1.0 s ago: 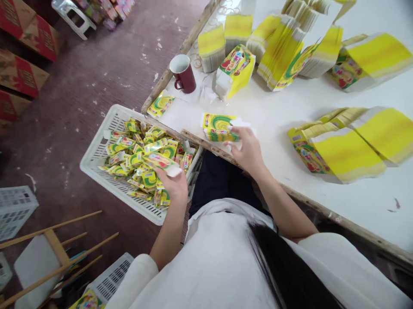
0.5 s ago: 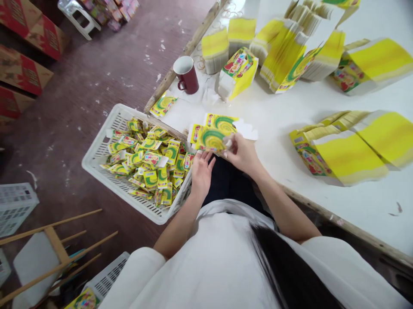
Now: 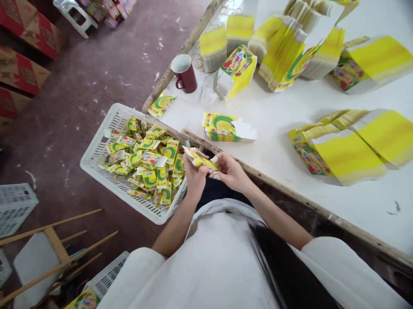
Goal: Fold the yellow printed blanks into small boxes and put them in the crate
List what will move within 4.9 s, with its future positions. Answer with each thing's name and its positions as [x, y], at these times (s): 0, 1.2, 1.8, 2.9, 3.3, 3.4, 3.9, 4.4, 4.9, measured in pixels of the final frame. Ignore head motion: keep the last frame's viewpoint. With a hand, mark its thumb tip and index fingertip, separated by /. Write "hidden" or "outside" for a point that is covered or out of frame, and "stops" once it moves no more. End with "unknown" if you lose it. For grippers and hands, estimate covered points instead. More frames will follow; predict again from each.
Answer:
yellow printed box blank: [201, 160] [217, 168] [213, 165] [180, 168] hidden hidden hidden hidden hidden
yellow printed box blank: [223, 124] [223, 124] [223, 124] [223, 124] [222, 124] [222, 123] [218, 127] [189, 163] [210, 160]
left hand: [210, 162]/[202, 157] [225, 177]/[213, 158] [218, 178]/[209, 155] [180, 167]/[180, 159] [179, 160]/[194, 159] [185, 155]/[197, 155] [199, 156]/[206, 154] [182, 163]/[192, 157] [205, 177]/[184, 146]
right hand: [208, 177]/[214, 166] [215, 168]/[206, 153] [221, 173]/[209, 168] [222, 153]/[224, 135] [233, 136]/[234, 131] [231, 135]/[233, 128] [224, 151]/[229, 142] [202, 179]/[207, 165] [223, 161]/[218, 167]

